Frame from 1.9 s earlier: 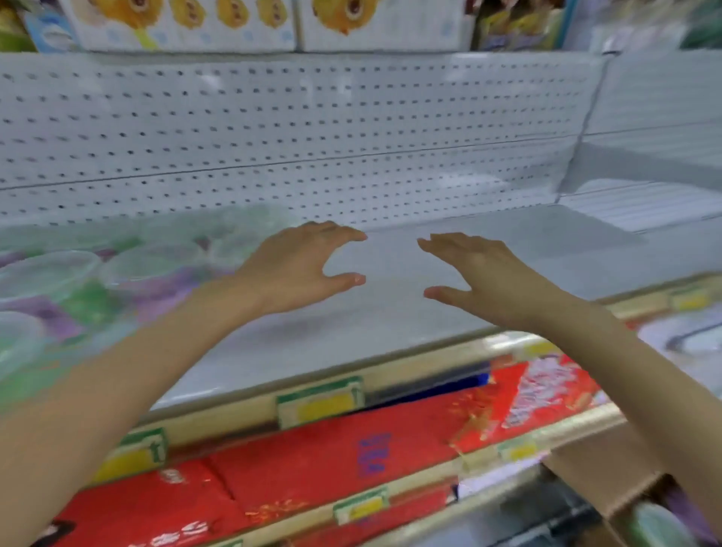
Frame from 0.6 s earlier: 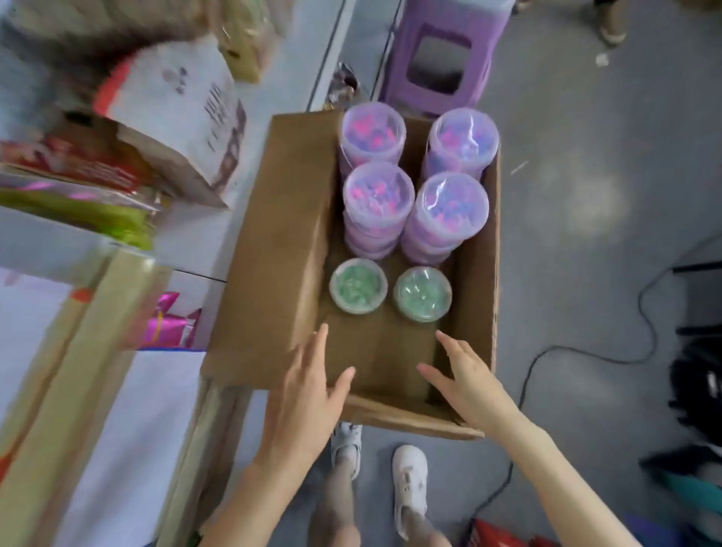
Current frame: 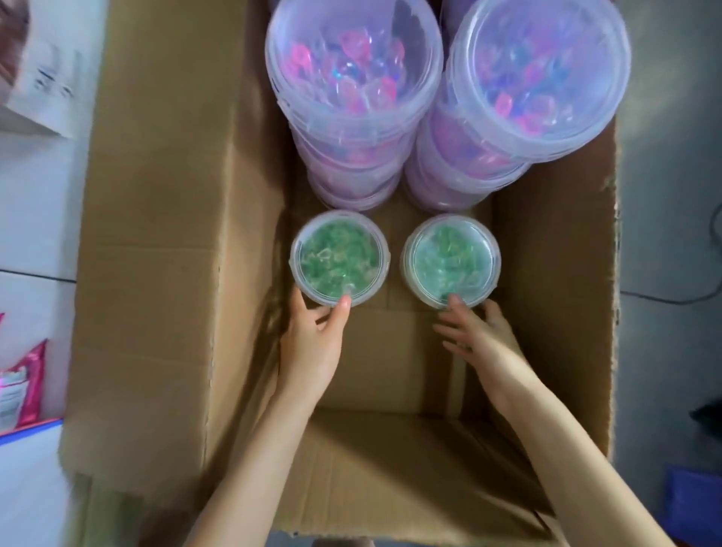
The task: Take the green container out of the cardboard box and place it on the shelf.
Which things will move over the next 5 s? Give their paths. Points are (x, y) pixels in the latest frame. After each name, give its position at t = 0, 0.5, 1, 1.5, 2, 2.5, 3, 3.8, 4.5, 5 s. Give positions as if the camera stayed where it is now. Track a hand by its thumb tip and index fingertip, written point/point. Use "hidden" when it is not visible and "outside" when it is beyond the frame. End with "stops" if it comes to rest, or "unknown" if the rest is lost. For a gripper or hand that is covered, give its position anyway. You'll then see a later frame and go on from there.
clear tub of green pods: (340, 258) (340, 256) (351, 349) hidden hidden hidden hidden hidden hidden hidden
clear tub of green pods: (451, 262) (450, 261) (502, 327) hidden hidden hidden hidden hidden hidden hidden
left hand: (347, 292)/(306, 277) (333, 277)/(327, 270) (340, 364)/(335, 341) unknown
right hand: (446, 295)/(463, 289) (452, 284)/(456, 278) (518, 352)/(507, 335) unknown

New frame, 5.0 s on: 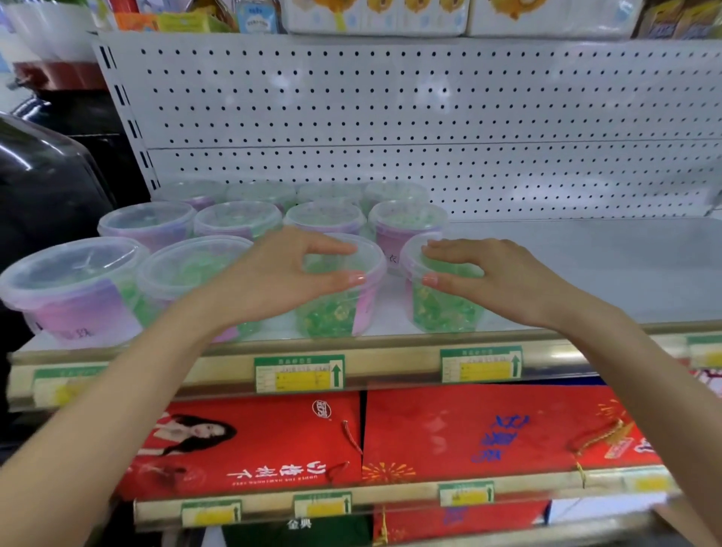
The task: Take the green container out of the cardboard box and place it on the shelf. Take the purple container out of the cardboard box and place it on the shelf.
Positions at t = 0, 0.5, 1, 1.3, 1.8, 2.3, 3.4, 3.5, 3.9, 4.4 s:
clear tub of green pods: (337, 289) (326, 289) (325, 288) (326, 288) (325, 287) (325, 287) (399, 299) stops
clear tub of green pods: (443, 284) (443, 285) (441, 284) (435, 286) (424, 284) stops
left hand: (364, 276)/(365, 241) (332, 286)/(351, 255) (341, 297)/(360, 261) (335, 290)/(350, 244) (332, 289)/(350, 246) (333, 291)/(350, 244) outside/(702, 372) outside outside outside
right hand: (421, 276)/(419, 242) (423, 276)/(418, 244) (397, 256)/(416, 235) (416, 283)/(404, 252) (410, 278)/(392, 253) (420, 290)/(399, 259) outside outside outside outside

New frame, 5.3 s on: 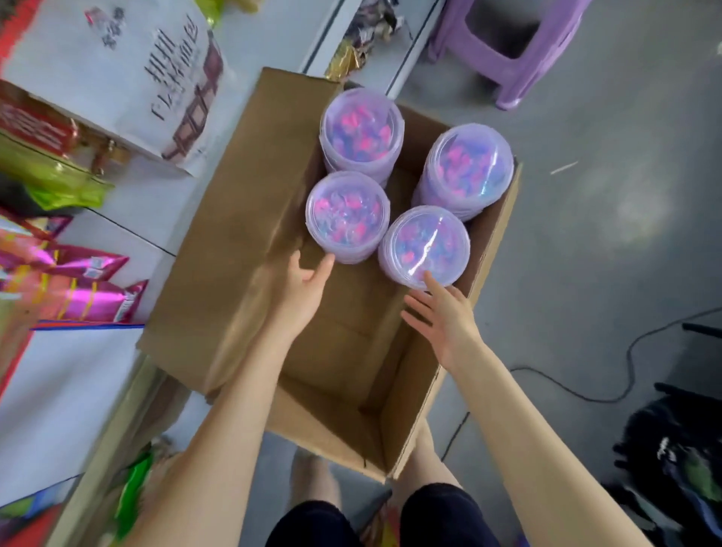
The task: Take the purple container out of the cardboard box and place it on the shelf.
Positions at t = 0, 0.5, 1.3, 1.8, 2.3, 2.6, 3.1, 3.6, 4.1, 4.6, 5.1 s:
left hand: (329, 253)/(296, 248) (331, 238)/(334, 243) unknown

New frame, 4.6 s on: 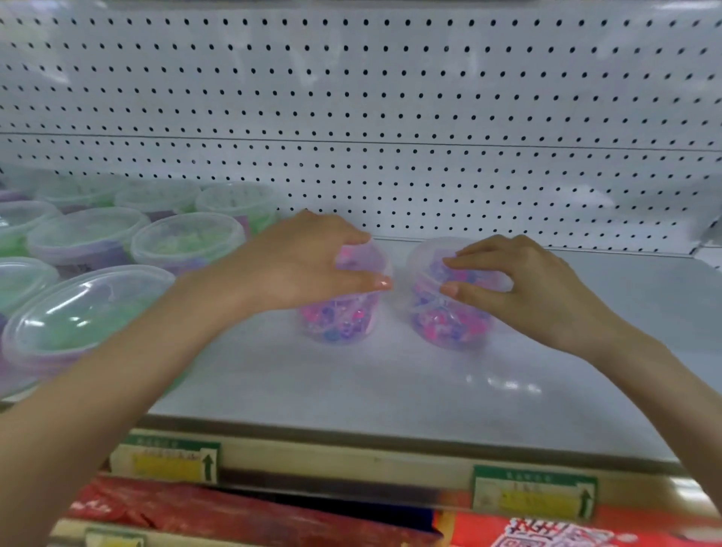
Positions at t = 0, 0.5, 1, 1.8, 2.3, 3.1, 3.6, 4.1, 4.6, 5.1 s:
purple tub of pink and blue pods: (341, 293) (328, 269) (316, 230) (318, 223) stops
purple tub of pink and blue pods: (453, 293) (430, 277) (409, 255) (399, 234) (402, 229) (400, 231) (396, 231) (392, 221) stops
left hand: (393, 287)/(370, 249) (356, 267)/(358, 217) (313, 234)/(334, 203) (312, 221)/(325, 196) (316, 221)/(326, 195) (316, 221)/(321, 201) (317, 225)/(325, 200) (505, 316)/(516, 254) outside outside
right hand: (444, 286)/(438, 260) (420, 285)/(412, 245) (391, 244)/(407, 232) (392, 229)/(380, 215) (405, 225)/(399, 213) (385, 225)/(390, 203) (378, 224)/(389, 198) (606, 352)/(618, 290) unknown

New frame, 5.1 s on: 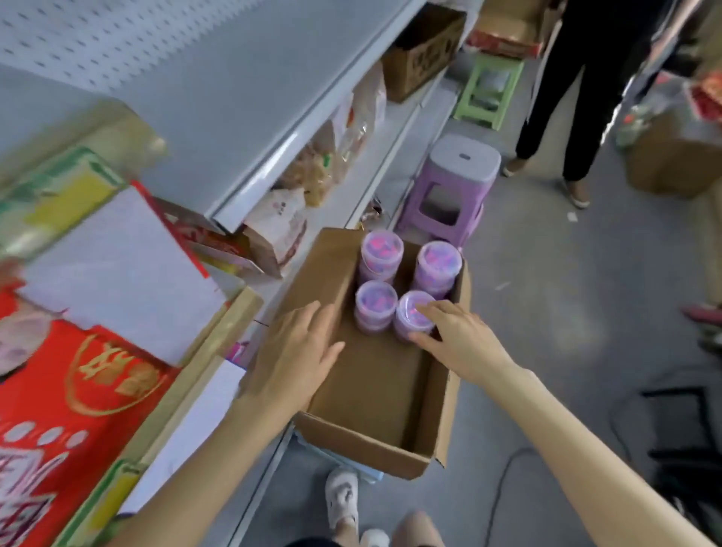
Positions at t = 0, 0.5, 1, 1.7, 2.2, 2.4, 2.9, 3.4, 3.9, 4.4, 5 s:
purple tub of pink and blue pods: (376, 302) (376, 302) (376, 302) (370, 310) (304, 400) (208, 497) hidden hidden hidden hidden hidden
purple tub of pink and blue pods: (416, 312) (416, 312) (416, 312) (418, 315) (389, 376) (327, 425) hidden hidden hidden hidden hidden
left hand: (337, 349)/(326, 313) (351, 344)/(331, 324) (376, 304)/(368, 309) (372, 318)/(368, 316) (307, 430)/(303, 418) outside/(198, 540) unknown
right hand: (409, 332)/(415, 302) (404, 340)/(423, 336) (421, 319)/(424, 326) (425, 325)/(422, 323) (408, 393)/(397, 387) (352, 451)/(338, 442) unknown

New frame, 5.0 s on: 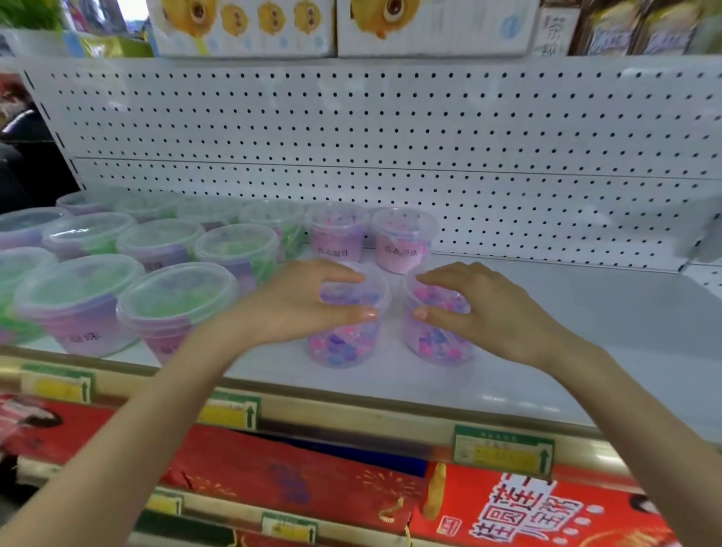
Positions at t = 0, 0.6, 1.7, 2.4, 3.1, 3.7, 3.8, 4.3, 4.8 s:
purple tub of pink and blue pods: (344, 316) (334, 300) (331, 268) (334, 267) (336, 267) (333, 267) (333, 267) (333, 267) hidden
purple tub of pink and blue pods: (441, 315) (443, 316) (400, 287) (396, 282) (395, 278) (399, 278) (399, 278) (399, 278) hidden
left hand: (377, 320)/(367, 278) (363, 309)/(360, 280) (310, 274)/(326, 249) (308, 274)/(325, 249) (304, 272)/(324, 247) (323, 264)/(337, 233) (349, 267)/(359, 238) outside outside
right hand: (415, 308)/(416, 273) (420, 311)/(418, 292) (395, 287)/(384, 269) (377, 283)/(391, 263) (386, 280)/(383, 252) (402, 283)/(415, 232) (442, 297)/(457, 242) outside outside

